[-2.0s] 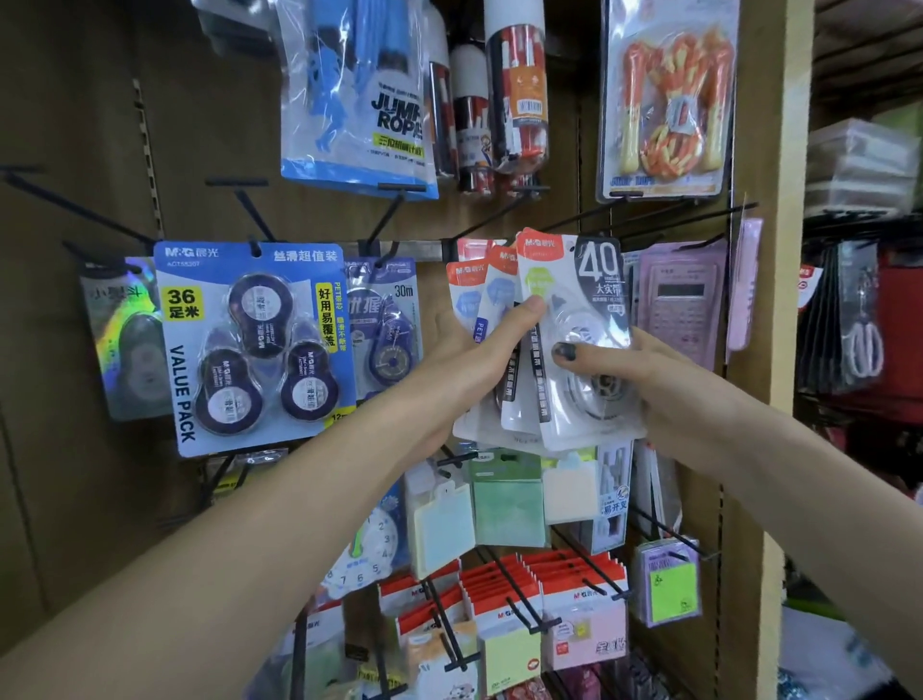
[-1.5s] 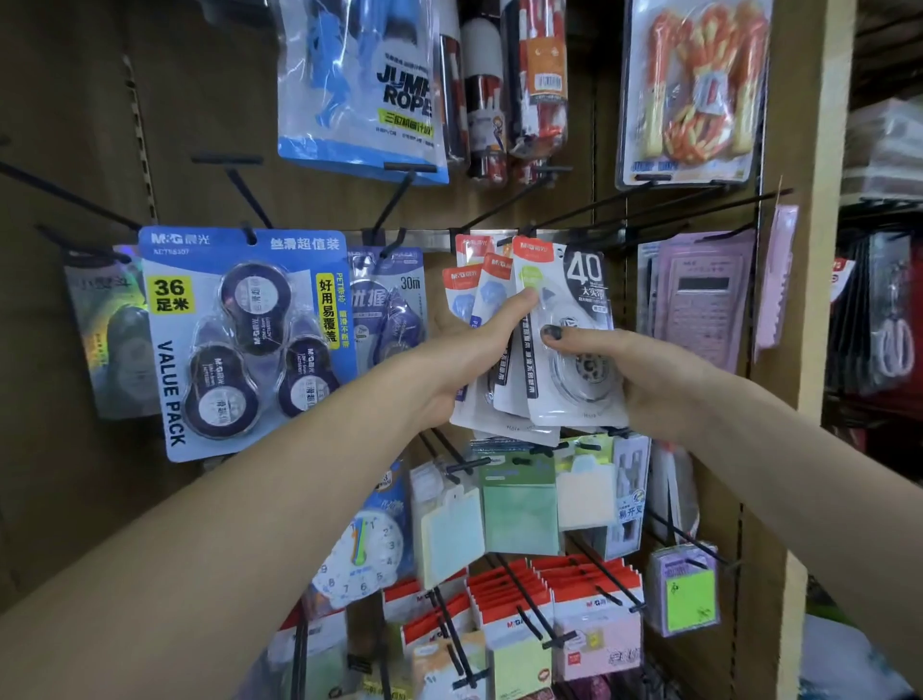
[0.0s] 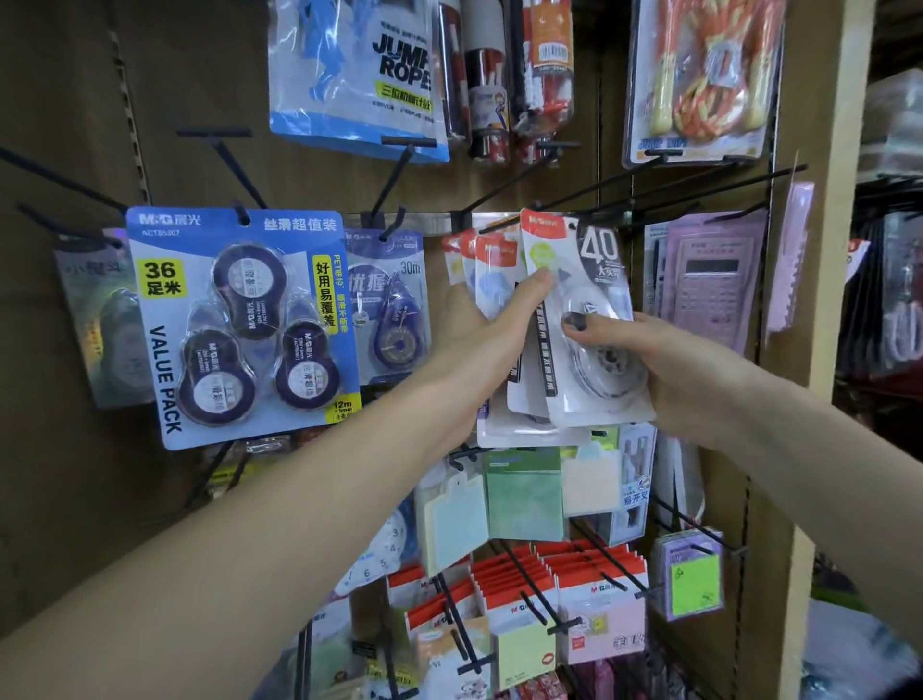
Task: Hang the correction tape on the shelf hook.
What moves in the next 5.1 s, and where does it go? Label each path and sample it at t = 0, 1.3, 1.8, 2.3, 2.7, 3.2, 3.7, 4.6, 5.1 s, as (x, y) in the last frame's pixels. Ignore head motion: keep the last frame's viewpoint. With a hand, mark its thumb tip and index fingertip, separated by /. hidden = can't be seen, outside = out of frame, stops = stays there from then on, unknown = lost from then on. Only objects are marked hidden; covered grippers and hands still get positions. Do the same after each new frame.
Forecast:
black and white correction tape pack: (584, 320) hidden (603, 326) (542, 303) (562, 324) (611, 335) (639, 323) (575, 312) (550, 307)
black and white correction tape pack: (519, 346) (563, 324) (546, 325) (501, 309) (513, 324) (571, 364) (613, 378) (562, 341) (507, 312)
blue and white correction tape pack: (498, 281) (525, 399) (517, 396) (493, 360) (505, 383) (522, 316) (557, 304) (531, 300) (479, 282)
blue and white correction tape pack: (469, 267) (529, 251) (511, 265) (472, 269) (472, 269) (472, 269) (472, 269) (472, 269) hidden
left hand: (544, 267)/(494, 279) (586, 263)/(523, 246) (533, 271)/(488, 263) (488, 285)/(452, 282) (514, 309)/(506, 321) (534, 342)/(517, 301) (551, 323)/(538, 282) (548, 312)/(511, 291) (514, 322)/(492, 322)

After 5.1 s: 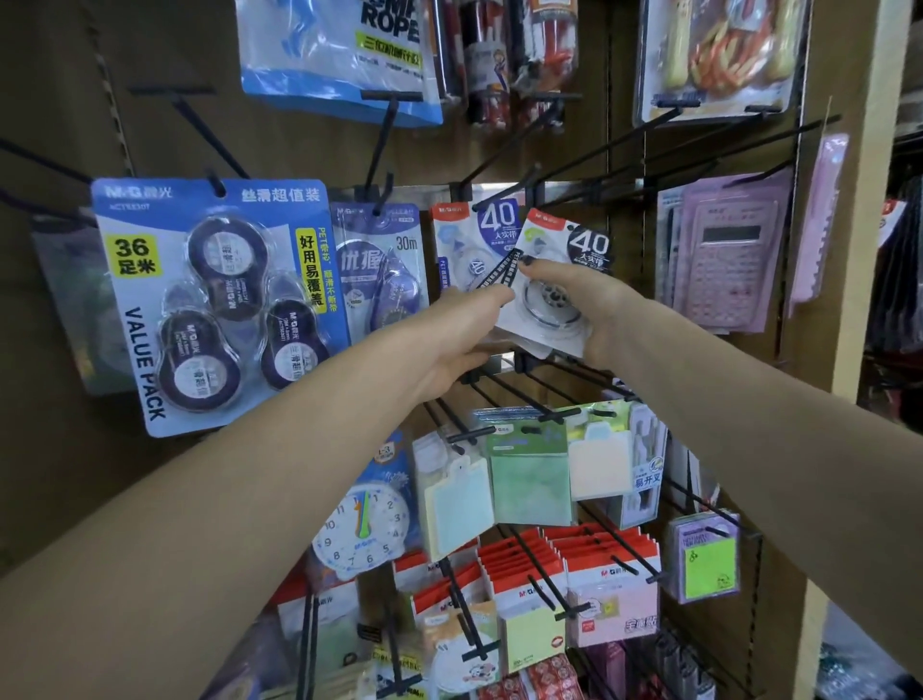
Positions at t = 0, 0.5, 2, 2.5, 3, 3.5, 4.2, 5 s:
black and white correction tape pack: (555, 281) (594, 294) (619, 310) (557, 289) (570, 306) (564, 296) (549, 265) (491, 271)
black and white correction tape pack: (502, 281) (523, 306) (531, 281) (478, 261) (474, 246) (474, 246) (474, 246) hidden
left hand: (516, 297)/(494, 300) (541, 280)/(524, 298) (537, 284)/(526, 272) (517, 283)/(457, 284) (536, 300)/(514, 313) (552, 265)/(528, 264) (530, 228)/(520, 232) (520, 281)/(466, 294)
right hand: (509, 265)/(518, 277) (565, 294)/(558, 290) (590, 315)/(611, 316) (511, 280)/(522, 292) (534, 314)/(546, 307) (560, 336)/(556, 306) (562, 295)/(559, 282) (496, 286)/(510, 286)

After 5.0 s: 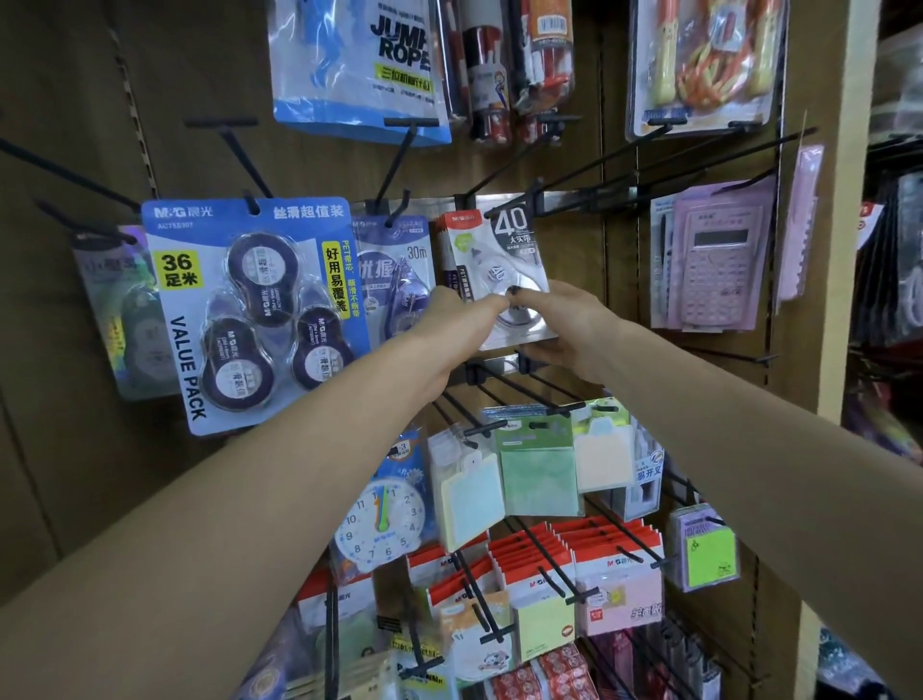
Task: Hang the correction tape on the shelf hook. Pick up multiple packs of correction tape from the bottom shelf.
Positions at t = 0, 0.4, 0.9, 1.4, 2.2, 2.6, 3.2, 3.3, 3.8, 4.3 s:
black and white correction tape pack: (498, 277) (496, 277) (480, 272) stops
left hand: (527, 286)/(473, 299) (536, 312)/(487, 285) (696, 630)/(697, 595) outside outside outside outside outside outside outside
right hand: (502, 290)/(515, 290) (558, 322)/(573, 298) (739, 581)/(743, 568) outside outside outside outside outside outside outside

